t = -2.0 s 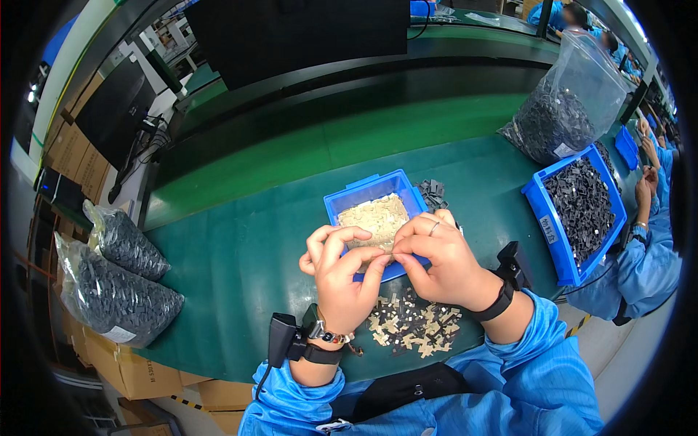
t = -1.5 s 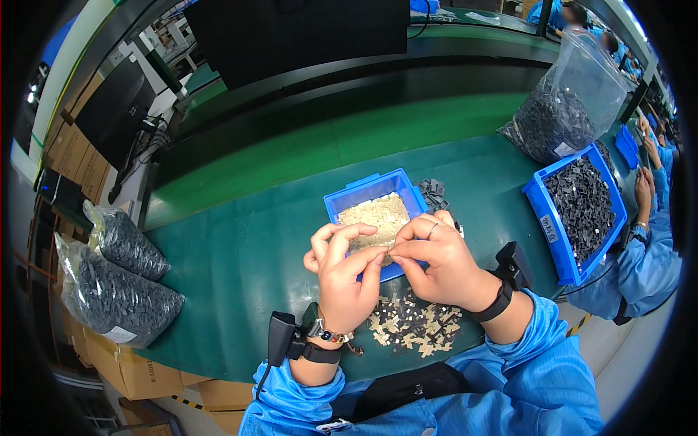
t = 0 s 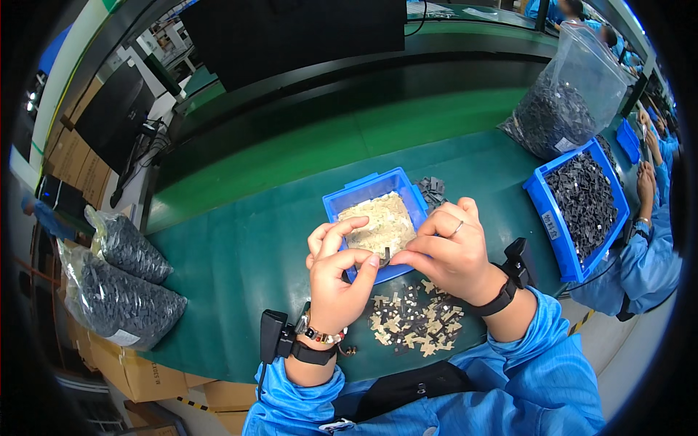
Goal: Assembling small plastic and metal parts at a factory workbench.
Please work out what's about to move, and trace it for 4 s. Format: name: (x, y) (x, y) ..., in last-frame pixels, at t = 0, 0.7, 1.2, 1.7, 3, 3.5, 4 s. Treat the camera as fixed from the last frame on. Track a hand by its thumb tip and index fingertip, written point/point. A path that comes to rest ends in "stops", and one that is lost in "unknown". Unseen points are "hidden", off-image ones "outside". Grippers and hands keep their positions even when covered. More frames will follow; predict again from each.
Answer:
left hand: (376, 260)/(378, 262) (361, 253)/(360, 250) (367, 253)/(368, 246) (385, 269)/(391, 261) (383, 264)/(382, 260) (374, 263)/(382, 263) (374, 264)/(382, 263)
right hand: (400, 259)/(414, 251) (439, 204)/(438, 195) (445, 193)/(441, 162) (397, 266)/(392, 236) (401, 264)/(414, 214) (405, 266)/(403, 262) (403, 267)/(402, 263)

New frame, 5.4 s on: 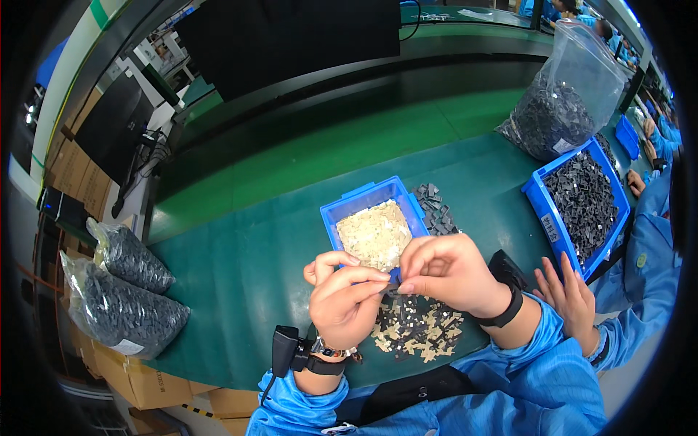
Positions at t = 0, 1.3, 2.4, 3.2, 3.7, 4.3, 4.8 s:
left hand: (383, 284)/(385, 285) (334, 243)/(333, 247) (290, 232)/(283, 219) (298, 234)/(292, 221) (299, 234)/(291, 220) (302, 233)/(294, 220) (307, 232)/(300, 220)
right hand: (403, 287)/(398, 280) (600, 254)/(610, 235) outside (424, 407)/(420, 400) (424, 392)/(422, 385) (386, 360)/(407, 293) (383, 324)/(384, 296)

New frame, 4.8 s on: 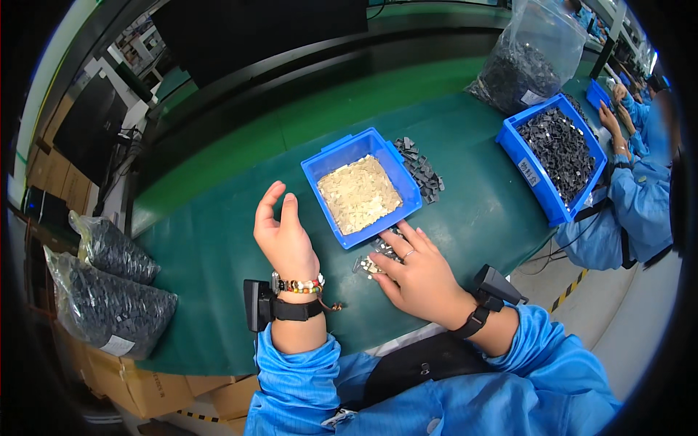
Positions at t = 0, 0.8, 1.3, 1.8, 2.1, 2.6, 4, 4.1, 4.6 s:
small blue bin of cream pieces: (360, 187) (360, 187) (360, 187) (362, 187) (357, 185) (338, 180) (362, 180) stops
left hand: (289, 195)/(282, 184) (287, 196)/(280, 183) (289, 195)/(282, 184) (334, 203)/(305, 175) (323, 205)/(298, 172) (306, 200)/(294, 171) (334, 197)/(312, 169) stops
right hand: (376, 282)/(373, 254) (383, 275)/(379, 256) (389, 266)/(387, 252) (428, 251)/(415, 238) (440, 221)/(443, 164) (394, 188)/(389, 165) (421, 261)/(416, 249) (421, 261)/(415, 248) (425, 258)/(423, 252)

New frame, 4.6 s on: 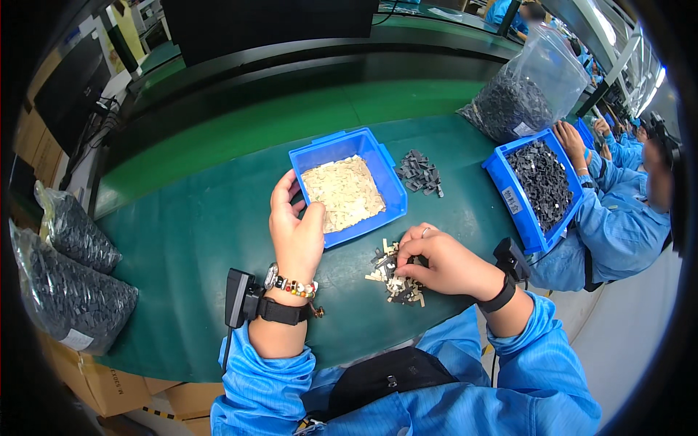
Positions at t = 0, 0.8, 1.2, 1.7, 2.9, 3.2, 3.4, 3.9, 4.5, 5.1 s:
small dark pad with yellow backing: (395, 274) (367, 208) (362, 205) (357, 205) (348, 190) (350, 196) (351, 195) (347, 190) (351, 191) (365, 189)
left hand: (317, 202)/(297, 169) (363, 216)/(360, 206) (356, 213)/(355, 206) (346, 214)/(350, 207) (341, 203)/(337, 203) (345, 204)/(341, 202) (342, 205)/(330, 199) (342, 205)/(341, 198) (348, 207)/(347, 201) (324, 206)/(326, 200)
right hand: (404, 274)/(402, 268) (375, 211)/(371, 205) (372, 208)/(366, 201) (370, 211)/(364, 207) (365, 194)/(359, 188) (360, 200)/(358, 200) (358, 201)/(357, 201) (357, 200)/(353, 199) (360, 201)/(355, 200) (373, 197)/(370, 194)

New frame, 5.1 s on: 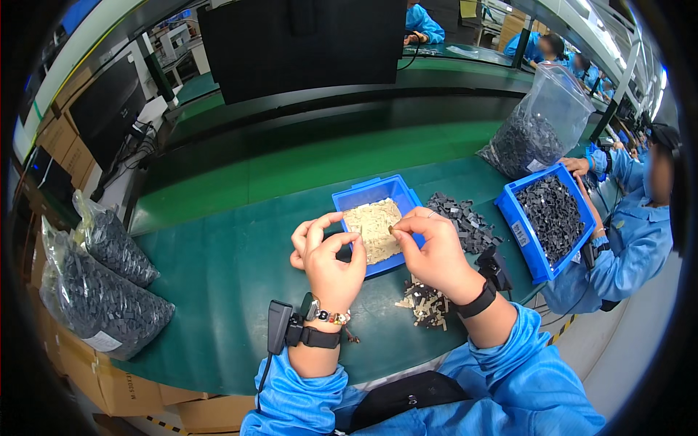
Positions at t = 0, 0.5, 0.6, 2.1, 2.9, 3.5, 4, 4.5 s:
small dark adhesive pad: hidden hidden hidden (477, 265) (477, 265) (477, 265) (475, 262) (435, 243)
left hand: (356, 243)/(358, 238) (374, 249)/(377, 242) (377, 248)/(378, 242) (358, 250)/(359, 239) (352, 253)/(354, 233) (351, 251)/(355, 231) (354, 251)/(357, 231) (358, 249)/(358, 229)
right hand: (399, 236)/(396, 233) (398, 241)/(395, 238) (399, 243)/(396, 240) (448, 280)/(473, 216) (494, 248)/(516, 214) (499, 263)/(512, 234) (475, 271)/(483, 245) (432, 255)/(439, 207)

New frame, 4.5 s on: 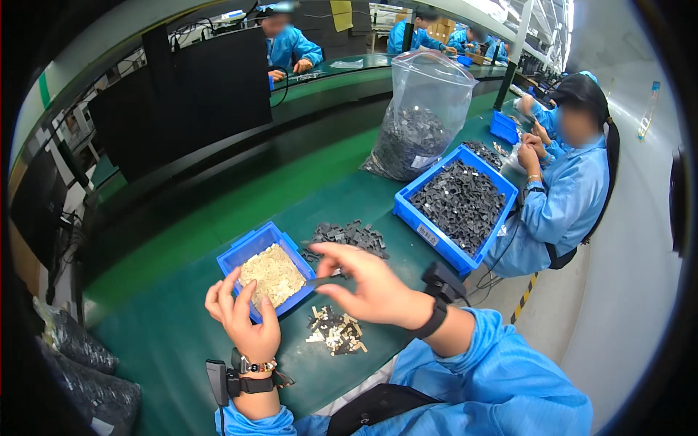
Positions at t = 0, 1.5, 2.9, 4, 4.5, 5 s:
small dark adhesive pad: (318, 281) (294, 299) (289, 300) (295, 325) hidden hidden
left hand: (260, 301)/(252, 284) (289, 311)/(289, 300) (277, 309)/(283, 302) (291, 325)/(294, 319) (271, 320)/(265, 324) (238, 304)/(229, 291)
right hand: (323, 291)/(312, 246) (304, 305)/(289, 270) (300, 303)/(299, 299) (303, 331)/(294, 320) (265, 332)/(266, 314) (387, 181)/(386, 218)

